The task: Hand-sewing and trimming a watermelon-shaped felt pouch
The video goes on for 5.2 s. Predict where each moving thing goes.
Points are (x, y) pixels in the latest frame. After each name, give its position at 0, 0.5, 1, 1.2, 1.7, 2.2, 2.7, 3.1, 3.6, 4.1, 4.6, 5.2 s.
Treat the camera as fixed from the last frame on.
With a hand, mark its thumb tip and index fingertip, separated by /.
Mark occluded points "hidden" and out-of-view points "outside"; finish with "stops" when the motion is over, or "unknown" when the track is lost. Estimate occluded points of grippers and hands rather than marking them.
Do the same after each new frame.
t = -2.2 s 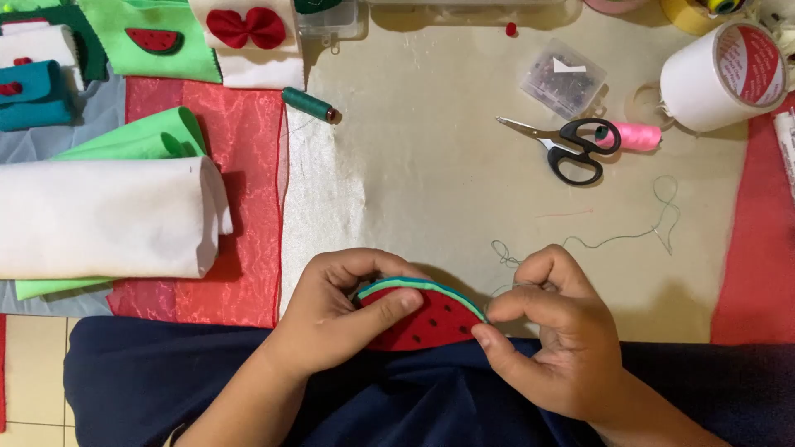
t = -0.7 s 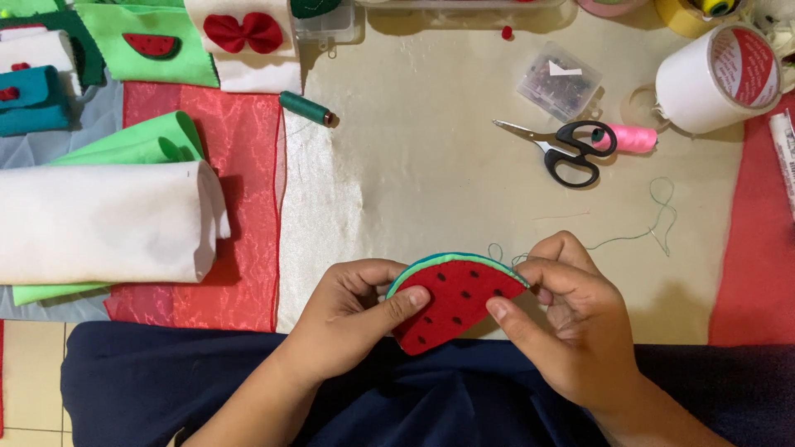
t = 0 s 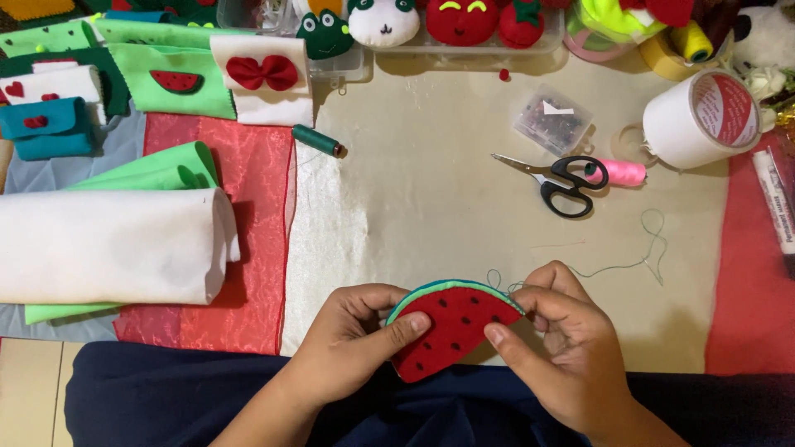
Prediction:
watermelon felt pouch: (450, 325) (450, 325) (450, 323) (450, 323) (450, 323) (450, 323) (450, 324) (444, 356) (432, 372) (408, 371) (428, 338) (435, 297)
left hand: (422, 323)/(434, 319) (422, 322)/(434, 317) (422, 321)/(434, 317) (422, 321)/(434, 317) (422, 321)/(434, 317) (423, 322)/(433, 318) (424, 322)/(434, 318) (435, 355)/(448, 320) (442, 354)/(442, 351) (423, 324)/(432, 329) (448, 359)/(430, 317) (405, 299)/(400, 282)
right hand: (497, 337)/(496, 323) (497, 336)/(496, 323) (496, 335)/(496, 322) (497, 335)/(494, 321) (496, 335)/(496, 320) (496, 335)/(496, 322) (495, 337)/(497, 325) (484, 371)/(485, 357) (482, 385)/(478, 356) (495, 345)/(490, 323) (470, 372)/(463, 305) (477, 339)/(486, 280)

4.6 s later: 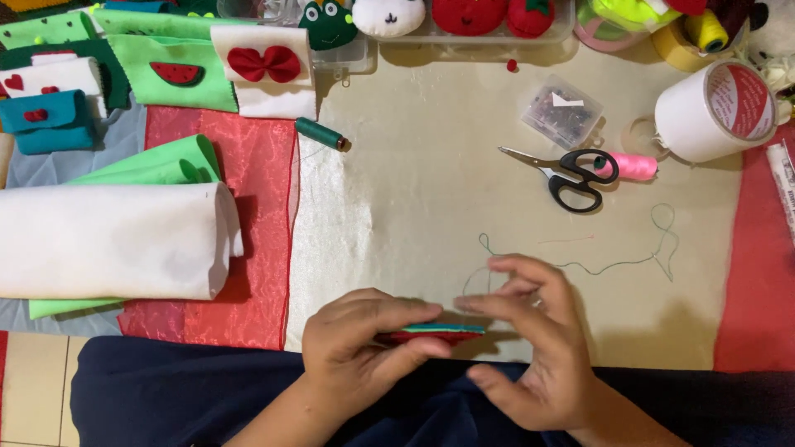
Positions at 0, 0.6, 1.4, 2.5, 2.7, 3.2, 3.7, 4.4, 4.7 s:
watermelon felt pouch: (429, 333) (436, 291) (454, 287) (472, 303) (473, 303) (467, 302) (470, 290) (474, 284) (475, 282)
left hand: (449, 354)/(431, 312) (406, 293)/(401, 275) (416, 295)/(407, 277) (431, 328)/(425, 326) (436, 332)/(428, 331) (440, 356)/(405, 269) (427, 325)/(404, 260) (415, 303)/(410, 266) (411, 288)/(416, 278)
right hand: (471, 367)/(465, 299) (479, 333)/(489, 273) (512, 307)/(535, 250) (516, 309)/(527, 289) (517, 305)/(532, 292) (520, 300)/(521, 253) (517, 307)/(518, 263) (521, 315)/(529, 271) (521, 310)/(530, 270)

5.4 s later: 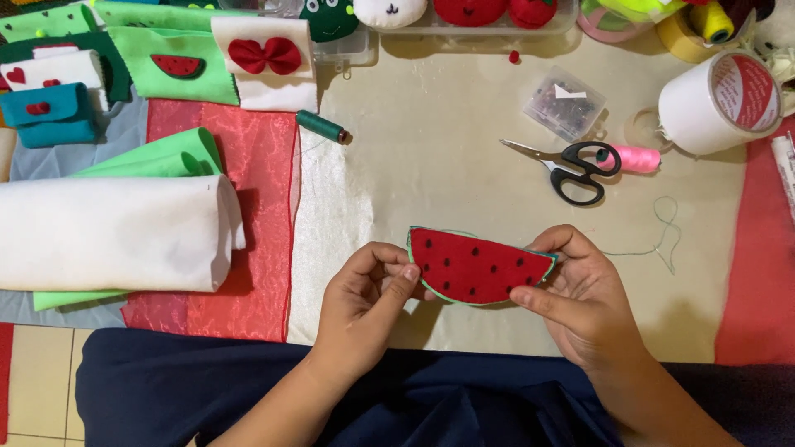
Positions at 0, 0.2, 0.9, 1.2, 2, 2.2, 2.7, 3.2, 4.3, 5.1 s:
watermelon felt pouch: (477, 267) (477, 267) (477, 265) (459, 281) (418, 306) (420, 319) (421, 319) (419, 321) (402, 307) (419, 311)
black-handled scissors: (565, 165) (565, 165) (565, 165) (565, 165) (565, 165) (565, 165) (565, 165) (586, 276) (518, 313) (527, 298)
left hand: (413, 276)/(416, 267) (413, 276)/(416, 267) (414, 275)/(417, 266) (414, 278)/(420, 262) (408, 275)/(408, 242) (427, 292)/(410, 255) (432, 292)/(424, 266) (446, 332)/(431, 306) (434, 305)/(388, 301) (446, 315)/(409, 319)
right hand: (524, 300)/(534, 256) (522, 299)/(532, 254) (522, 296)/(531, 255) (508, 303)/(518, 257) (537, 278)/(549, 237) (642, 219)/(659, 201) (580, 187)/(599, 157) (559, 302)/(632, 254) (527, 326)/(550, 321) (532, 317)/(566, 311)

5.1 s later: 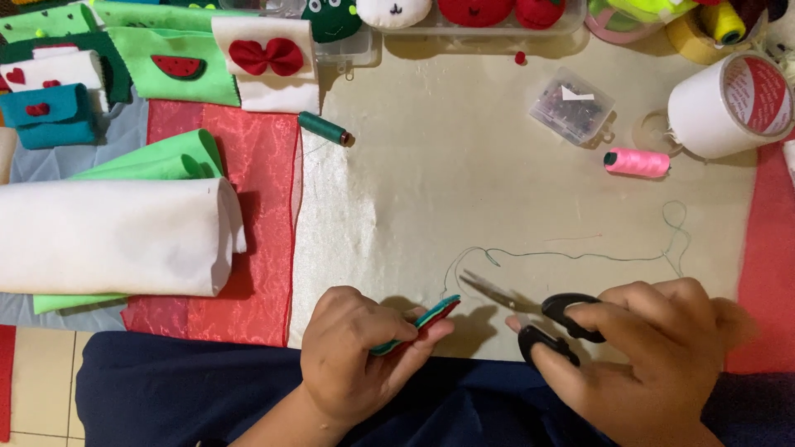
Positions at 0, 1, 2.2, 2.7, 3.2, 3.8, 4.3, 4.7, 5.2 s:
watermelon felt pouch: (417, 324) (431, 361) (434, 356) (425, 355) (438, 374) (458, 356) (448, 362) (440, 364) (439, 360)
black-handled scissors: (532, 313) (555, 390) (560, 383) (551, 250) (544, 246) stops
left hand: (446, 328)/(408, 334) (444, 393)/(397, 346) (446, 388)/(396, 342) (442, 384)/(398, 331) (442, 359)/(411, 321) (455, 365)/(465, 341) (446, 376)/(450, 343) (441, 369)/(444, 363) (441, 363)/(444, 358)
right hand: (536, 328)/(572, 324) (562, 439)/(592, 411) (558, 433)/(593, 406) (554, 293)/(587, 236) (489, 378)/(495, 346) (488, 367)/(492, 357) (479, 365)/(481, 360) (471, 372)/(474, 366) (469, 368)/(469, 362)

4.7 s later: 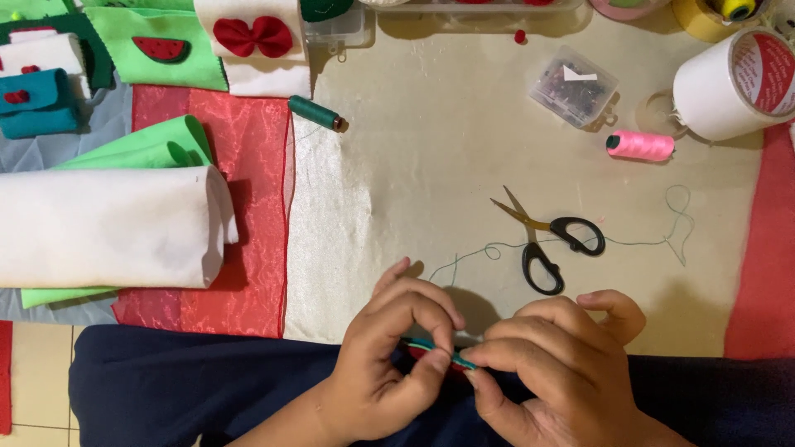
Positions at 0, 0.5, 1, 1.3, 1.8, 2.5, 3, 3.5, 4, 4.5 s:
watermelon felt pouch: (439, 354) (438, 350) (440, 349) (440, 347) (464, 349) (462, 373) (471, 380) (456, 358) (470, 354) (473, 342)
left hand: (440, 359)/(443, 353) (440, 353)/(443, 348) (449, 357)/(445, 357) (447, 362)/(442, 278) (465, 350)/(441, 337) (456, 358)/(467, 341) (460, 357)/(467, 335) (459, 342)/(460, 331) (482, 362)/(474, 351) (478, 357)/(468, 345)
right hand: (471, 362)/(474, 355) (468, 358)/(468, 352) (471, 355)/(473, 348) (476, 359)/(474, 348) (492, 359)/(489, 342) (488, 354)/(485, 350) (500, 359)/(494, 345) (500, 328)/(494, 332) (493, 350)/(499, 345) (504, 359)/(511, 357)

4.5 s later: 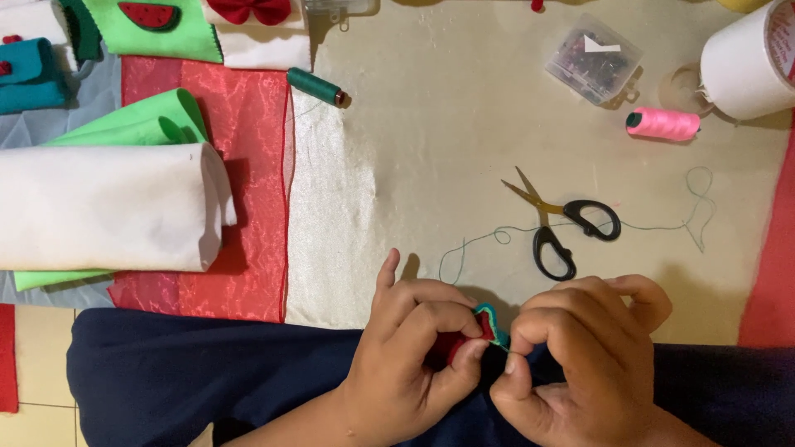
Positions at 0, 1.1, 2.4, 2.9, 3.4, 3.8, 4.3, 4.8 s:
watermelon felt pouch: (478, 333) (445, 342) (416, 332) (413, 326) (406, 319) (412, 320) (416, 322) (420, 327)
black-handled scissors: (555, 216) (548, 222) (543, 330) (528, 331) (532, 330) (530, 329) (557, 316) (538, 324)
left hand: (483, 348)/(473, 336) (469, 364)/(433, 322) (450, 337)/(392, 333) (442, 324)/(380, 320) (437, 316)/(379, 318) (440, 315)/(388, 318) (443, 319)/(388, 316) (446, 335)/(384, 325)
right hand: (511, 351)/(518, 348) (556, 253)/(583, 221) (551, 356)/(597, 330) (540, 328)/(568, 333) (544, 337)/(578, 333) (540, 331)/(569, 330) (563, 337)/(609, 327) (552, 358)/(592, 324)

